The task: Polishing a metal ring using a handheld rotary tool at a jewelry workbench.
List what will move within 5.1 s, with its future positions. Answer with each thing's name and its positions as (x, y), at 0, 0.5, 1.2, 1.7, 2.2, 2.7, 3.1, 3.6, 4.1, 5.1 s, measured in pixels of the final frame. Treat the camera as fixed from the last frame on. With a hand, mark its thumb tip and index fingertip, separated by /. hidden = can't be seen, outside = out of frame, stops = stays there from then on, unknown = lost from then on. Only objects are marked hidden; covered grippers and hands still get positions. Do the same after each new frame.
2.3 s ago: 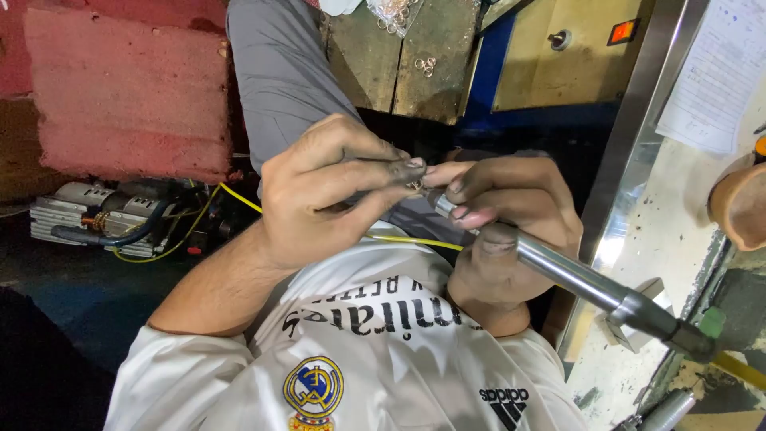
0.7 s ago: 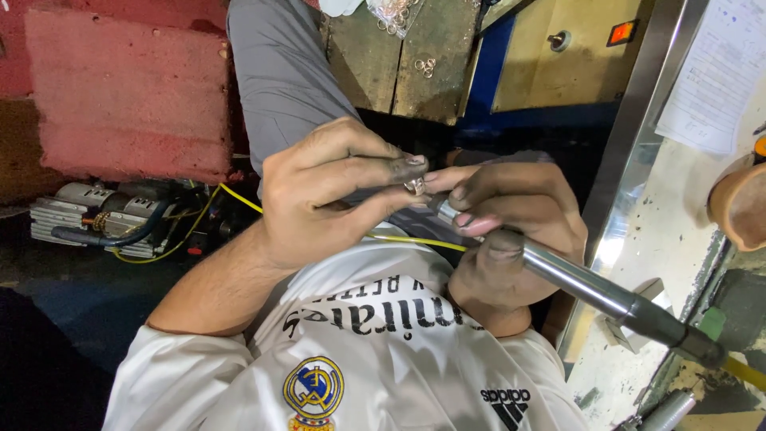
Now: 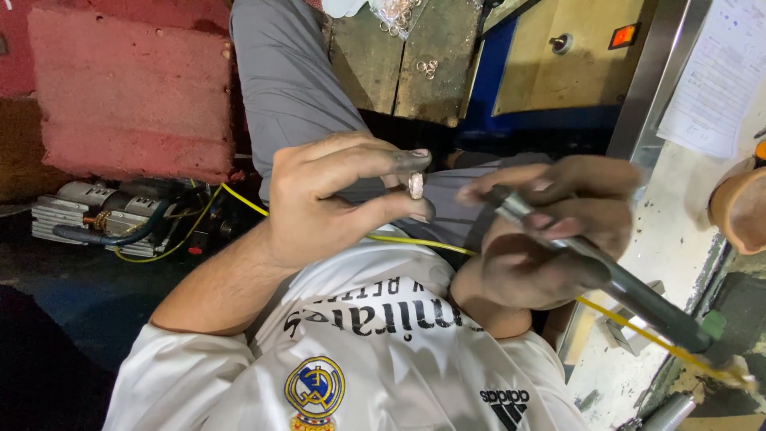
small metal ring: (415, 186) (418, 193) (420, 195) (416, 189) (401, 173) (415, 185) (421, 188) (418, 187) stops
handheld rotary tool: (604, 273) (580, 281) (582, 285) (601, 274) (559, 250) (595, 278) (584, 280) (581, 281) (576, 280) (571, 276)
left hand: (433, 211)/(411, 171) (429, 211)/(408, 184) (431, 212)/(413, 183) (427, 201)/(423, 175) (413, 187)/(405, 155) (420, 198)/(409, 169) (426, 207)/(415, 179) (429, 207)/(409, 182) stops
right hand: (594, 268)/(543, 215) (540, 265)/(488, 221) (489, 255)/(485, 229) (603, 310)/(548, 228) (511, 238)/(531, 192) (514, 248)/(499, 216) (483, 255)/(489, 225) (459, 249)/(493, 223) (481, 254)/(487, 221) (493, 244)/(480, 218)

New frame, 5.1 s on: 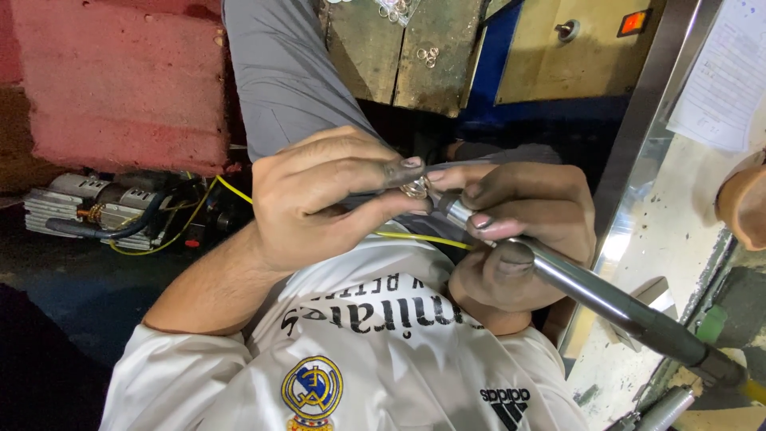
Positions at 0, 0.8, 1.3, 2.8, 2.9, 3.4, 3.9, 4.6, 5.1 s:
small metal ring: (415, 187) (417, 186) (416, 186) (418, 185) (418, 184) (415, 185) (415, 184) (402, 198) (407, 196)
handheld rotary tool: (582, 284) (585, 284) (583, 284) (583, 283) (584, 284) (582, 287) (582, 287) (551, 282) (569, 287)
left hand: (430, 208)/(408, 184) (431, 208)/(402, 185) (431, 210)/(397, 186) (433, 207)/(409, 182) (431, 209)/(407, 179) (429, 207)/(411, 184) (427, 205)/(409, 182) (412, 215)/(396, 195) (414, 212)/(400, 189)
right hand: (499, 249)/(486, 220) (514, 254)/(488, 218) (507, 253)/(482, 223) (516, 256)/(483, 220) (518, 259)/(487, 222) (516, 255)/(479, 224) (516, 254)/(480, 223) (485, 250)/(448, 232) (506, 256)/(461, 231)

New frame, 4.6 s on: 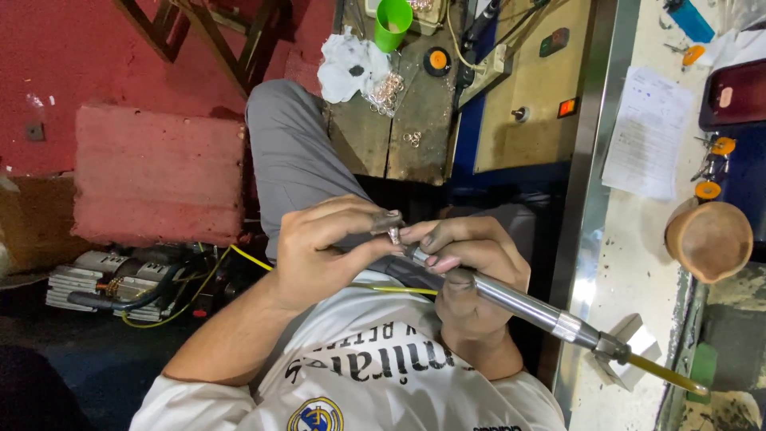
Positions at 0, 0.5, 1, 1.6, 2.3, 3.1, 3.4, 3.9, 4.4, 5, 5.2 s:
small metal ring: (395, 235) (399, 233) (404, 230) stops
handheld rotary tool: (517, 302) (529, 305) (537, 309) (545, 310) (544, 313) (543, 313) (544, 313) (546, 311) (542, 305) stops
left hand: (403, 249)/(390, 232) (404, 246)/(392, 227) (410, 244)/(400, 224) (412, 238)/(403, 220) (417, 238)/(405, 221) (414, 239)/(406, 223) (415, 239)/(404, 223) (420, 245)/(405, 223) (412, 240)/(412, 228) (410, 231)/(407, 224) (410, 230)/(409, 220)
right hand: (460, 275)/(433, 263) (475, 279)/(444, 261) (480, 282)/(449, 263) (490, 281)/(459, 258) (499, 290)/(462, 262) (495, 289)/(458, 261) (493, 291)/(459, 261) (497, 292)/(462, 262) (497, 288)/(461, 259) (486, 285)/(458, 258) (490, 282)/(459, 254)

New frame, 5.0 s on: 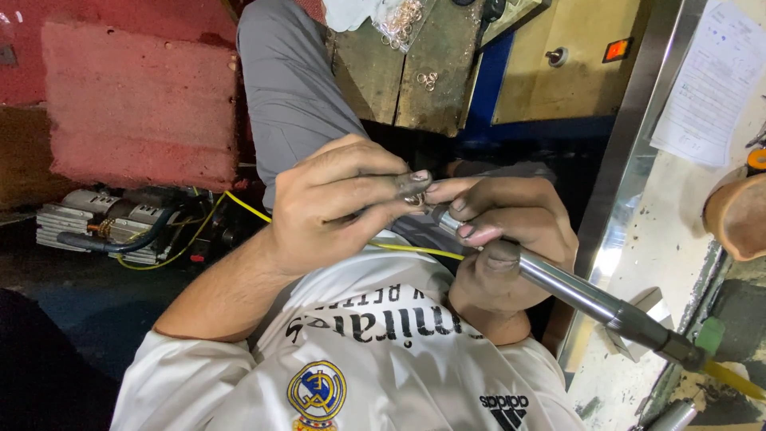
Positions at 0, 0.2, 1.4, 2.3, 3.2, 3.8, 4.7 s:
right hand: (509, 261)/(472, 232) (512, 257)/(473, 228) (511, 259)/(474, 228) (519, 254)/(477, 229) (525, 267)/(478, 231) (532, 265)/(478, 234) (516, 264)/(471, 231)

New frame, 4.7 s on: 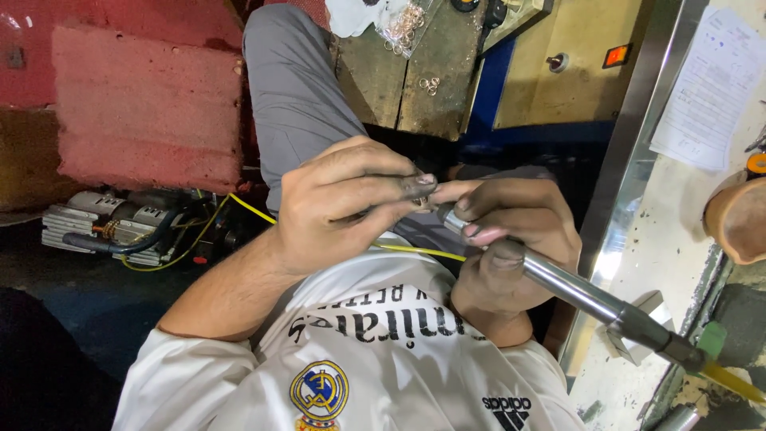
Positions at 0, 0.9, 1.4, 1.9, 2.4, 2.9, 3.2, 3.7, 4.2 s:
handheld rotary tool: (567, 286) (566, 280) (568, 280) (571, 284) (569, 282) (567, 286) (566, 285) (567, 285) (576, 268)
left hand: (418, 202)/(420, 191) (423, 197)/(423, 187) (425, 209)/(418, 190) (433, 215)/(419, 192) (435, 223)/(412, 198) (433, 223)/(406, 197) (434, 222)/(409, 195) (437, 220)/(408, 192) (431, 212)/(425, 175)
right hand: (517, 261)/(473, 230) (512, 251)/(476, 225) (523, 254)/(478, 228) (524, 248)/(481, 230) (520, 249)/(479, 234) (498, 244)/(476, 235) (510, 253)/(474, 234) (511, 261)/(475, 235) (535, 243)/(547, 222)

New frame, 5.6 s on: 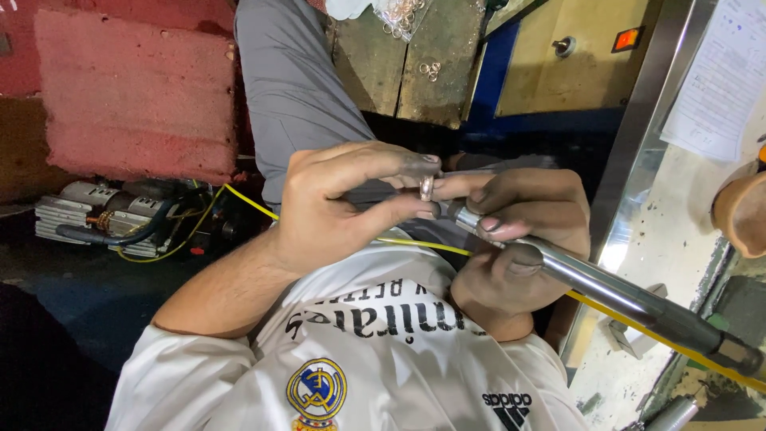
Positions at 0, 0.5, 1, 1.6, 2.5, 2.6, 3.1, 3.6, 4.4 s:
handheld rotary tool: (591, 280) (582, 279) (582, 281) (581, 284) (579, 286) (576, 286) (572, 283) (575, 286) (580, 288)
left hand: (435, 208)/(424, 174) (434, 212)/(420, 183) (433, 214)/(418, 185) (433, 216)/(412, 184) (433, 213)/(406, 187) (431, 213)/(406, 185) (431, 210)/(404, 185) (430, 218)/(406, 186) (426, 202)/(418, 183)
right hand: (515, 253)/(497, 223) (517, 258)/(471, 221) (508, 252)/(487, 227) (515, 244)/(484, 229) (516, 261)/(480, 223) (517, 258)/(480, 222) (513, 253)/(477, 219) (520, 259)/(478, 228) (521, 259)/(482, 229)

